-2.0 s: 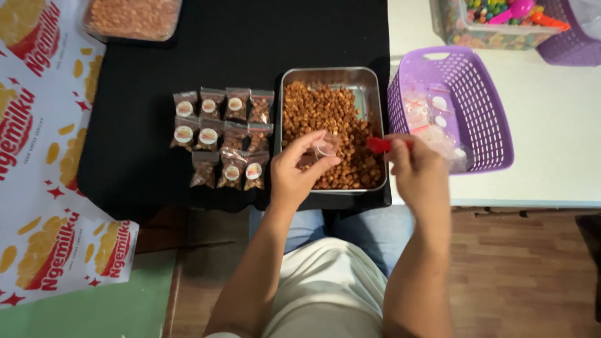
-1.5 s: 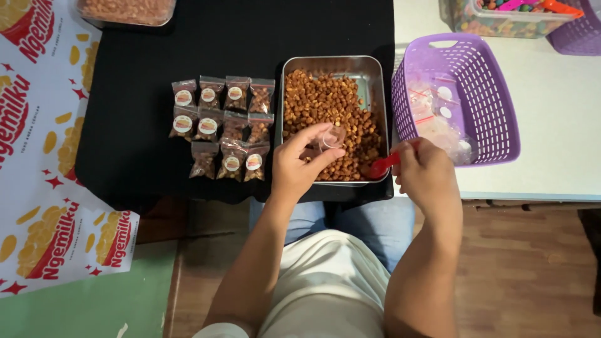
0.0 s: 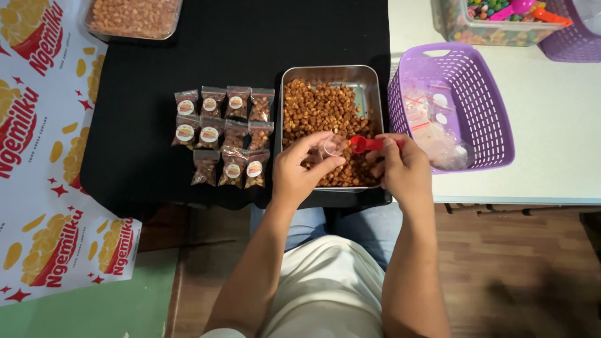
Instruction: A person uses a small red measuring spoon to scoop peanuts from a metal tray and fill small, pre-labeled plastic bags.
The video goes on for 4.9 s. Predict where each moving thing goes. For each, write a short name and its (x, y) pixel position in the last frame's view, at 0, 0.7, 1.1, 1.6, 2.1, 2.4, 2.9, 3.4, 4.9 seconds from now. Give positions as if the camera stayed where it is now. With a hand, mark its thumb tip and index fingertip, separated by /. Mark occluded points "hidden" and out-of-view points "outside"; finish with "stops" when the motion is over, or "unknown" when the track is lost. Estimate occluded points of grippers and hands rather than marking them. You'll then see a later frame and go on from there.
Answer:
red measuring spoon: (373, 145) (368, 146) (387, 139) (366, 149) (361, 149) (353, 154) (348, 153) (386, 137) (337, 105)
small clear labeled plastic bag: (326, 151) (326, 149) (326, 151) (326, 154) (329, 154) (326, 159) (325, 157) (314, 151) (312, 150)
right hand: (388, 143)/(374, 140) (385, 145)/(370, 142) (413, 140)/(398, 134) (385, 148)/(368, 145) (379, 149)/(361, 142) (363, 153)/(347, 146) (361, 155)/(345, 147) (399, 141)/(390, 130) (337, 103)/(337, 105)

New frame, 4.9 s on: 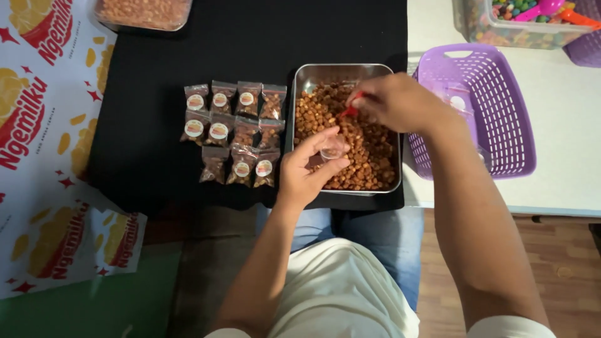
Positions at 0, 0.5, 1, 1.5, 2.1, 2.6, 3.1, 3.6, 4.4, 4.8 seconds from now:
red measuring spoon: (354, 106) (362, 88) (374, 101) (390, 104) (408, 139) (393, 148) (391, 152) (389, 153) (390, 152) (413, 157)
small clear labeled plastic bag: (328, 152) (334, 154) (333, 152) (335, 152) (346, 161) (349, 162) (348, 164) (348, 165) (346, 161) (335, 159)
left hand: (349, 160)/(337, 128) (355, 162)/(348, 135) (351, 158)/(345, 133) (356, 161)/(345, 132) (368, 170)/(355, 140) (370, 170)/(356, 144) (368, 170)/(358, 145) (369, 172)/(361, 146) (366, 167)/(358, 143) (357, 162)/(348, 138)
right hand: (355, 104)/(354, 106) (358, 86)/(359, 88) (369, 96)/(374, 105) (409, 85)/(395, 95) (434, 126)/(420, 125) (410, 138)/(396, 136) (406, 141)/(393, 141) (405, 142)/(391, 143) (402, 153)/(395, 144) (426, 155)/(417, 147)

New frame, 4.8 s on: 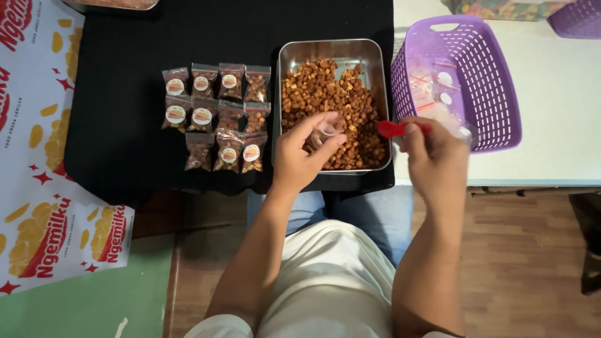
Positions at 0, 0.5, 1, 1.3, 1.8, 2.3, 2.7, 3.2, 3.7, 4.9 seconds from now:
red measuring spoon: (400, 130) (372, 129) (384, 115) (389, 113) (380, 118) (374, 126) (382, 126) (386, 131) (374, 131) (369, 137)
small clear labeled plastic bag: (321, 135) (316, 129) (312, 125) (311, 125) (311, 124) (316, 125) (321, 126) (337, 139) (334, 142) (332, 147)
left hand: (343, 137)/(334, 113) (333, 130)/(325, 109) (332, 126)/(318, 104) (330, 123)/(319, 104) (331, 125)/(319, 102) (338, 129)/(325, 107) (342, 130)/(329, 107) (356, 147)/(346, 120) (357, 152)/(344, 121) (352, 152)/(343, 127)
right hand: (413, 127)/(403, 120) (375, 129)/(365, 125) (401, 121)/(388, 111) (407, 120)/(395, 108) (389, 125)/(382, 115) (387, 123)/(374, 122) (399, 123)/(385, 120) (410, 123)/(396, 119) (394, 123)/(379, 123) (390, 126)/(373, 126)

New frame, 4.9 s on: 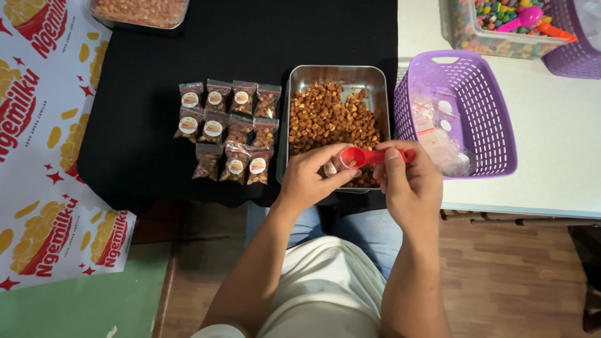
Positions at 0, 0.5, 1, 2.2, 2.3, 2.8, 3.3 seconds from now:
red measuring spoon: (373, 157) (371, 159) (408, 148) (385, 155) (387, 153) (383, 152) (387, 144)
small clear labeled plastic bag: (336, 164) (335, 164) (332, 159) (333, 152) (333, 152) (328, 152) (324, 150)
left hand: (356, 171)/(348, 147) (355, 168)/(348, 145) (353, 163)/(345, 141) (351, 160)/(343, 131) (352, 160)/(343, 132) (344, 157)/(335, 132) (341, 154)/(334, 133)
right hand: (393, 148)/(377, 147) (388, 157)/(373, 151) (429, 150)/(414, 140) (395, 153)/(387, 152) (397, 154)/(387, 150) (392, 150)/(386, 149) (396, 140)/(389, 143)

